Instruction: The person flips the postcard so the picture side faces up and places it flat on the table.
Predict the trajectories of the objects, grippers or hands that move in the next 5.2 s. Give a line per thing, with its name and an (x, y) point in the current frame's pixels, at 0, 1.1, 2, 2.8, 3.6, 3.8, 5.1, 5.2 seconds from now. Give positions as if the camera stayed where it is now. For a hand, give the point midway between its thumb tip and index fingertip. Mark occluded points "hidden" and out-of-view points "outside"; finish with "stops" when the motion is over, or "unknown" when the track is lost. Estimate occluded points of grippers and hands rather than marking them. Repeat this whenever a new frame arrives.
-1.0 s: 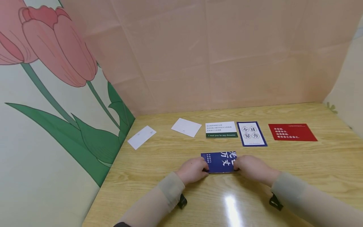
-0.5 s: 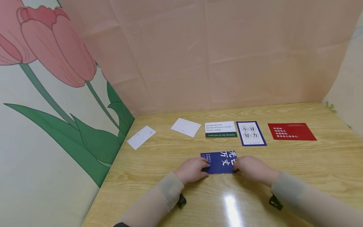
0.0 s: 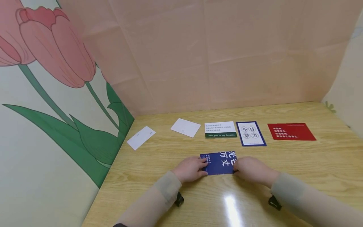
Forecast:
blue postcard with white characters: (219, 163) (221, 167) (205, 166) (181, 159) (165, 149) (165, 148) (165, 145) (165, 145)
dark green postcard with white back: (185, 127) (185, 127) (185, 127) (185, 127) (185, 127) (186, 130) (190, 143) (191, 144)
left hand: (215, 169) (224, 185) (218, 187) (193, 176) (177, 162) unknown
right hand: (241, 175) (232, 168) (220, 163) (207, 152) (197, 146) unknown

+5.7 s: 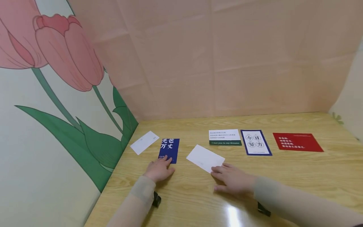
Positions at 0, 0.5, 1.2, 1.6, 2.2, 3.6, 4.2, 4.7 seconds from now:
blue postcard with white characters: (168, 151) (170, 150) (186, 142) (190, 139) stops
dark green postcard with white back: (205, 159) (218, 166) (224, 174) (227, 178) (230, 182) stops
left hand: (180, 164) (182, 163) (198, 155) (202, 151) (208, 155) (222, 179) stops
right hand: (219, 181) (238, 187) (248, 196) (251, 200) (257, 204) (249, 183) (245, 179) (245, 179)

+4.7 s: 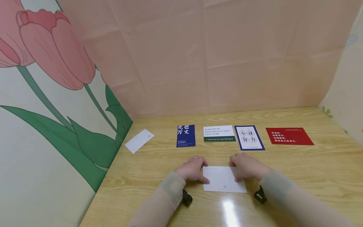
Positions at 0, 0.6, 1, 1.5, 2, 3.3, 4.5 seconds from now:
dark green postcard with white back: (224, 179) (224, 179) (224, 179) (224, 179) (223, 178) (220, 162) (218, 166)
left hand: (216, 175) (216, 175) (216, 175) (216, 173) (215, 171) (211, 159) (213, 174)
right hand: (239, 174) (240, 174) (239, 174) (239, 175) (239, 171) (239, 158) (242, 174)

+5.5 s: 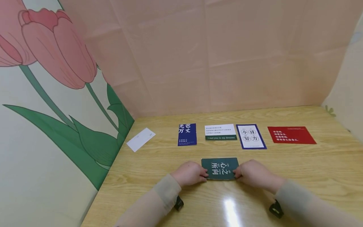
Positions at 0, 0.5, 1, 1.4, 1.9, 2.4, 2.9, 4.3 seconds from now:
dark green postcard with white back: (220, 168) (220, 169) (220, 169) (221, 169) (222, 169) (228, 172) (232, 170) (240, 173)
left hand: (214, 180) (214, 181) (214, 175) (214, 175) (218, 181) (230, 194) (236, 196) (176, 147)
right hand: (243, 180) (243, 182) (242, 182) (241, 181) (238, 173) (236, 168) (237, 174) (247, 183)

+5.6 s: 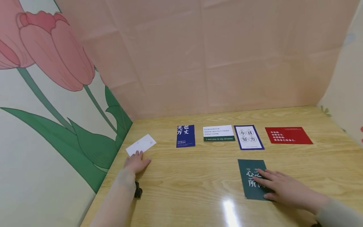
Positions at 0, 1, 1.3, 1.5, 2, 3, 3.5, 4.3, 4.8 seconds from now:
dark green postcard with white back: (256, 179) (282, 179) (290, 174) (294, 171) (300, 165) stops
white postcard with small stamp mark: (141, 146) (167, 166) (179, 169) (186, 169) (204, 170) (216, 169) (220, 170) stops
left hand: (152, 155) (174, 184) (185, 187) (192, 188) (209, 188) (223, 188) (226, 189) (221, 182) (213, 168)
right hand: (263, 190) (291, 192) (300, 185) (304, 181) (309, 176) (277, 162) (242, 166) (236, 165) (236, 166)

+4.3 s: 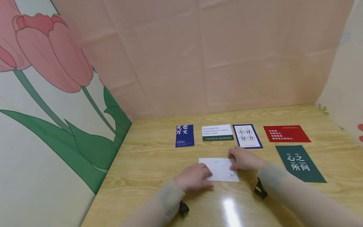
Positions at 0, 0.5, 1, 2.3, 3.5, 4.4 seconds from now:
white postcard with small stamp mark: (218, 170) (219, 170) (219, 169) (218, 169) (216, 160) (214, 154)
left hand: (220, 181) (212, 167) (211, 164) (212, 164) (208, 154) (207, 155)
right hand: (235, 164) (234, 165) (235, 165) (234, 163) (233, 152) (235, 154)

